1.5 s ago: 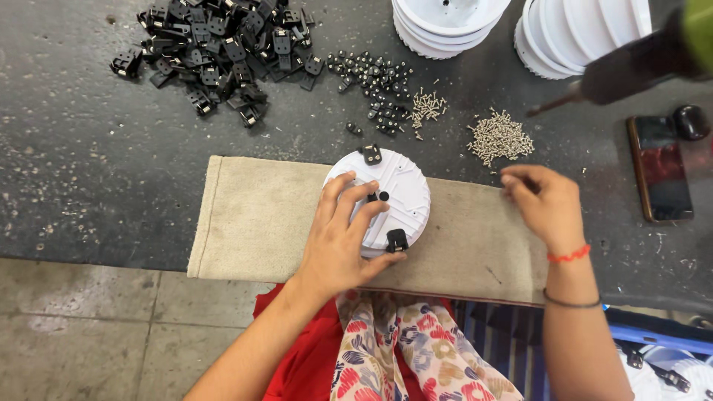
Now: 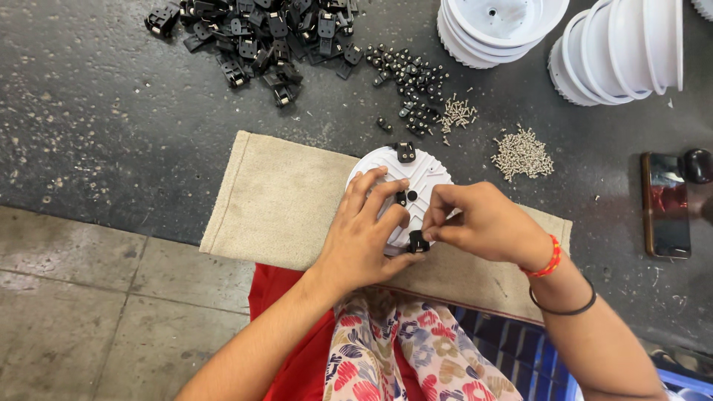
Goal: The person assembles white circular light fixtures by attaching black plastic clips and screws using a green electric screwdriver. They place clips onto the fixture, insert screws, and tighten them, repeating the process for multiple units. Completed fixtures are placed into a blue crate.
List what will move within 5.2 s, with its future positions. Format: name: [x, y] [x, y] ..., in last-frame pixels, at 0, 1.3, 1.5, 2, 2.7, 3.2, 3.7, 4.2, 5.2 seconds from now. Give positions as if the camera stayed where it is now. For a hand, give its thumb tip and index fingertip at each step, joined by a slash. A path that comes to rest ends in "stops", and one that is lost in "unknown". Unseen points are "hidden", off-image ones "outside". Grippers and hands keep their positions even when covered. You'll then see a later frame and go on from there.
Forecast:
black plastic clip: [418, 242] [417, 242] [419, 241] [418, 241] [417, 240] [408, 234] [429, 239] [394, 271] [403, 243]
left hand: [416, 257]/[399, 226] [416, 257]/[402, 224] [414, 256]/[402, 225] [415, 254]/[400, 224] [410, 254]/[402, 221] [405, 251]/[403, 218] [425, 260]/[429, 236] [409, 300]/[408, 289] [420, 256]/[397, 191]
right hand: [435, 231]/[442, 223] [432, 246]/[430, 233] [433, 251]/[430, 238] [429, 266]/[435, 258] [431, 269]/[437, 261] [492, 198]/[501, 191] [417, 239]/[418, 220] [405, 288]/[400, 280] [397, 274]/[411, 279]

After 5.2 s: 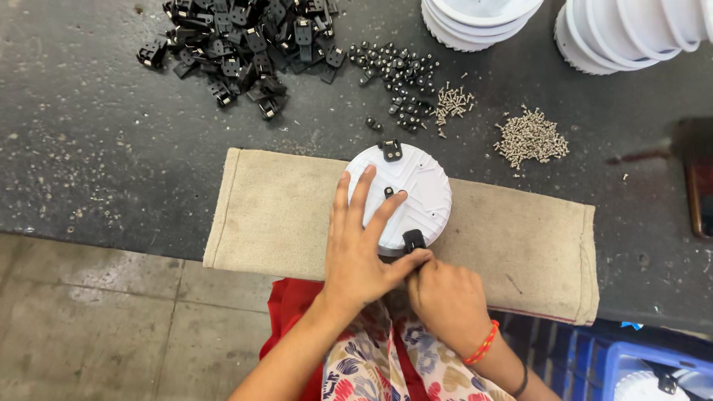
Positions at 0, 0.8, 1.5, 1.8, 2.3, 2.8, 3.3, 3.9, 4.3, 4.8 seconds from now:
black plastic clip: [413, 241] [412, 249] [419, 243] [421, 242] [423, 241] [424, 242] [424, 241] [421, 243] [424, 243] [427, 244]
white circular fixture: [398, 197] [405, 205] [410, 198] [412, 198] [415, 197] [416, 197] [415, 198] [412, 200] [414, 198] [418, 198]
left hand: [429, 254]/[397, 189] [420, 264]/[398, 185] [424, 256]/[403, 180] [425, 257]/[406, 178] stops
right hand: [413, 272]/[428, 276] [460, 272]/[459, 269] [522, 182]/[524, 176] [487, 213]/[484, 200] [441, 238]/[439, 229] [437, 238]/[452, 227] [546, 176]/[541, 167] [527, 170]/[528, 164] [459, 240]/[453, 232] [433, 241]/[431, 236]

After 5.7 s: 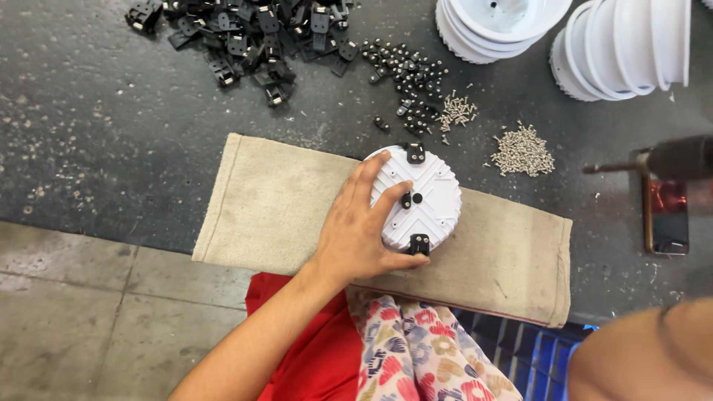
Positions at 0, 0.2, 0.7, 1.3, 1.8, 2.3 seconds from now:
green electric screwdriver: [682, 158] [675, 170] [604, 277] [604, 272] [594, 272] [607, 252]

